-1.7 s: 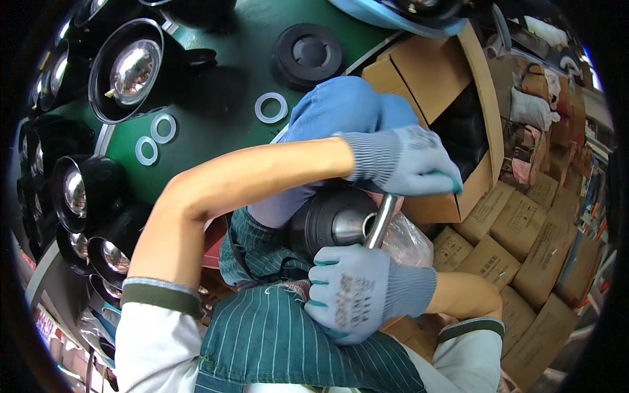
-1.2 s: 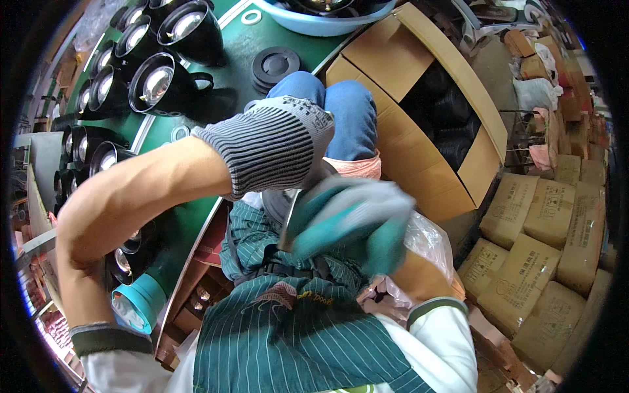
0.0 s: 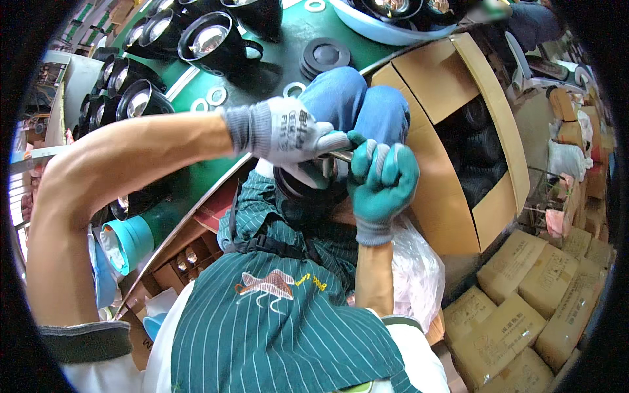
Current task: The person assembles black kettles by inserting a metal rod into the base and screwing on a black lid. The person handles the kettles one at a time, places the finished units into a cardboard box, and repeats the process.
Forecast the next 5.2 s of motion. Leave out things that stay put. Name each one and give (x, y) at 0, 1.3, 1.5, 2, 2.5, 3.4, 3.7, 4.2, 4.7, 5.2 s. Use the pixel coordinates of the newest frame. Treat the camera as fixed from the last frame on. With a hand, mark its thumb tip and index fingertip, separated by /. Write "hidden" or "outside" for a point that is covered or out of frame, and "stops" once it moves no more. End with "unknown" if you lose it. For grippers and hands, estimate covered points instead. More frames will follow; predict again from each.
black kettle: (307, 195) (286, 47) outside outside stops
black kettle: hidden outside outside outside outside (257, 113) (245, 144) (262, 133) (260, 138) (254, 154)
metal T-handle wrench: (334, 157) (253, 89) (243, 82) stops
round black screw lid: (325, 55) (325, 55) (325, 55) (325, 55) (325, 55) (325, 55) (325, 55) (313, 46) (297, 123) (289, 165)
left hand: (311, 185)/(341, 137) (225, 81)/(211, 42) outside outside outside (233, 150)/(240, 132) (251, 149)/(261, 134) (255, 149)/(266, 135) (254, 147)/(274, 135) (246, 189)/(285, 134)
right hand: (404, 147)/(393, 178) (383, 51)/(349, 39) (384, 52)/(347, 44) (391, 114)/(357, 110) (372, 94)/(349, 95) (280, 161)/(291, 113) (267, 151)/(257, 105) (298, 76)/(323, 24) (289, 192)/(287, 81) (292, 224)/(262, 148)

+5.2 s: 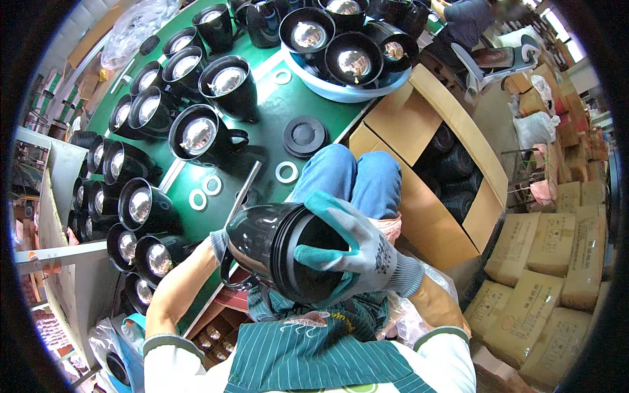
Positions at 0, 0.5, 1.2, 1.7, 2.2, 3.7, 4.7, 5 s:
black kettle: (275, 246) (301, 216) (289, 226) (291, 225) (294, 226) (339, 232) (338, 249) (338, 249)
metal T-handle wrench: (244, 193) (244, 193) (244, 193) (244, 193) (244, 193) (244, 186) (306, 216) (336, 229)
round black screw lid: (314, 253) (360, 202) (352, 223) (359, 220) (363, 216) (343, 224) (344, 241) (344, 241)
left hand: (270, 272)/(291, 218) (268, 217)/(259, 183) (256, 220)/(259, 197) (249, 209)/(259, 194) (252, 212)/(260, 195) (246, 203)/(231, 178) (370, 254)/(359, 203) (347, 229)/(338, 174)
right hand: (326, 296)/(301, 253) (353, 208)/(356, 166) (344, 256)/(344, 210) (338, 267)/(345, 200) (338, 263)/(328, 205) (335, 254)/(351, 199) (356, 181)/(351, 160) (357, 208)/(358, 206)

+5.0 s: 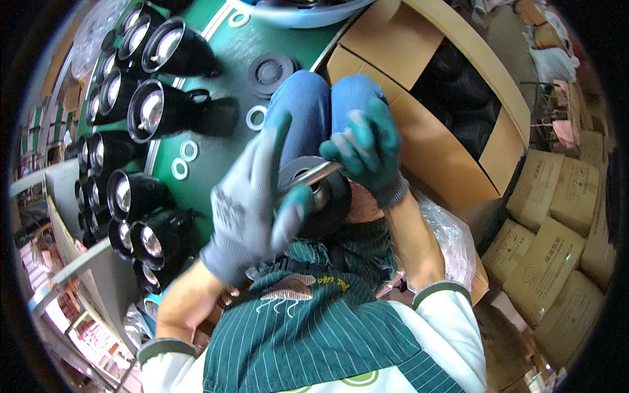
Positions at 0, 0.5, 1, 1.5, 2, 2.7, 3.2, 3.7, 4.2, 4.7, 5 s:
black kettle: (314, 201) (314, 201) (314, 201) (326, 158) (138, 3) outside stops
black kettle: (136, 44) (136, 44) (136, 44) (136, 44) (140, 36) (146, 25) (91, 22) (191, 156) (232, 194) (231, 180) (214, 182)
metal T-handle wrench: (310, 180) (319, 185) (301, 133) (215, 121) (206, 129) stops
round black screw lid: (316, 195) (316, 195) (316, 195) (408, 136) outside hidden hidden hidden hidden hidden hidden
round black screw lid: (271, 74) (271, 74) (271, 74) (271, 74) (271, 74) (271, 74) (271, 74) (271, 74) (271, 74) (271, 74) (234, 152)
left hand: (301, 188)/(281, 116) (365, 120)/(382, 113) (240, 84)/(263, 86) (228, 155)/(197, 132) (141, 48)/(113, 37) (159, 34)/(149, 24) (105, 54)/(99, 42) (191, 211)/(176, 186) (247, 209)/(247, 182) (253, 194)/(248, 168) (229, 189)/(241, 167)
right hand: (329, 152)/(332, 149) (318, 298)/(316, 279) (312, 259)/(342, 181) (387, 208)/(408, 132) (332, 50)/(284, 53) (324, 127)/(309, 127) (262, 132)/(262, 99) (241, 212)/(238, 180) (258, 244)/(257, 214) (264, 99)/(264, 48) (239, 208)/(208, 108)

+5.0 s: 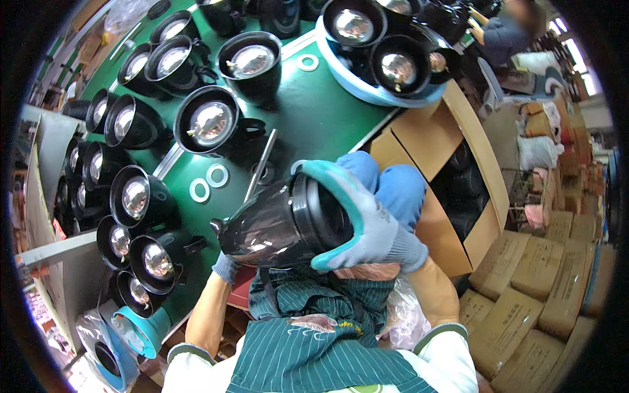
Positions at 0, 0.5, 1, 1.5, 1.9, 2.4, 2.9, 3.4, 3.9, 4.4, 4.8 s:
black kettle: (270, 226) (284, 235) (294, 236) (314, 239) (323, 242) (313, 251) (321, 251) (317, 244) (313, 237) (319, 238) (313, 229)
round black screw lid: (322, 211) (369, 257) (386, 272) (392, 251) (396, 256) (389, 279) (397, 273) (391, 255) (389, 246) (378, 241) (389, 254)
left hand: (262, 231)/(270, 210) (237, 221)/(266, 212) (239, 195)/(276, 206) (280, 227)/(285, 209) (287, 225)/(287, 203) (314, 242)/(325, 223) (303, 233)/(309, 205) (291, 230)/(300, 208) (285, 226)/(290, 204) (296, 233)/(312, 205) (289, 221)/(296, 202)
right hand: (321, 264)/(314, 162) (358, 311)/(370, 213) (366, 318)/(408, 239) (399, 267)/(399, 208) (408, 249)/(404, 213) (381, 332)/(379, 291) (394, 321)/(400, 278) (400, 258)/(395, 215) (390, 249)/(393, 206) (373, 252)/(381, 218) (390, 283)/(420, 230)

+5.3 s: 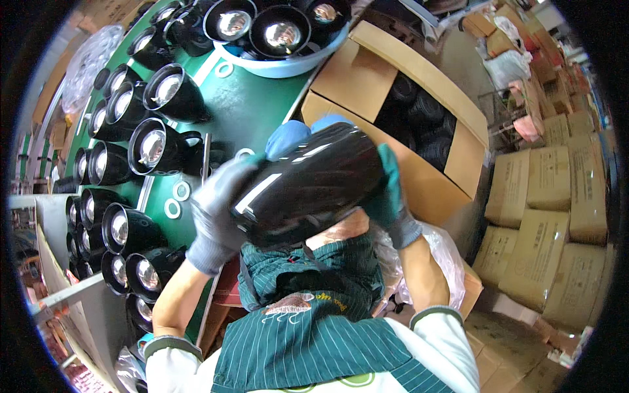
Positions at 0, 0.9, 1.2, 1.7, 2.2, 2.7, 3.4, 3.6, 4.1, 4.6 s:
black kettle: (307, 185) (299, 225) (299, 225) (299, 225) (299, 225) (299, 225) (299, 225) (299, 225) (307, 202) (232, 113)
metal T-handle wrench: (206, 162) (308, 167) (315, 178) (295, 185) (307, 189) (302, 204) (307, 212) (295, 185) (202, 181) (202, 187)
round black screw lid: (375, 159) (300, 218) (300, 218) (300, 218) (300, 218) (300, 218) (300, 218) (300, 218) (311, 193) (273, 55)
left hand: (266, 214)/(256, 167) (287, 194)/(301, 157) (322, 236)/(315, 179) (266, 156)/(278, 137) (367, 160)/(378, 159) (302, 193)/(289, 184) (295, 238)/(283, 188) (279, 210)/(275, 163) (212, 199)/(189, 180) (201, 178)/(174, 135)
right hand: (385, 161)/(364, 142) (386, 149)/(345, 122) (321, 124)/(286, 128) (380, 184)/(353, 217) (269, 280)/(271, 264) (400, 182)/(349, 158) (359, 167)/(360, 198) (348, 174)/(330, 162) (320, 241)/(332, 177) (307, 80)/(274, 79)

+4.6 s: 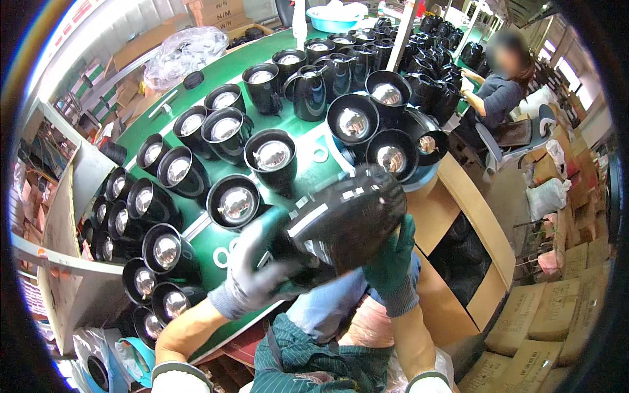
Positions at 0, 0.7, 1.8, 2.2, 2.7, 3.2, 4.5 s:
black kettle: (339, 228) (281, 114) hidden hidden hidden hidden hidden
open cardboard box of lids: (452, 251) (452, 251) (462, 250) (455, 234) (448, 231) stops
stack of black lids: hidden hidden (432, 249) (432, 249) (405, 230) (405, 227) (403, 232)
left hand: (300, 279)/(296, 238) (266, 114)/(271, 101) (410, 258)/(408, 248) (435, 207)/(431, 192) (410, 213)/(401, 203) (412, 215)/(403, 208) (402, 227)/(400, 228)
right hand: (405, 223)/(376, 205) (456, 302)/(453, 290) (451, 212)/(440, 219) (456, 245)/(449, 244) (419, 236)/(418, 235) (426, 234)/(418, 235) (412, 223)/(412, 227)

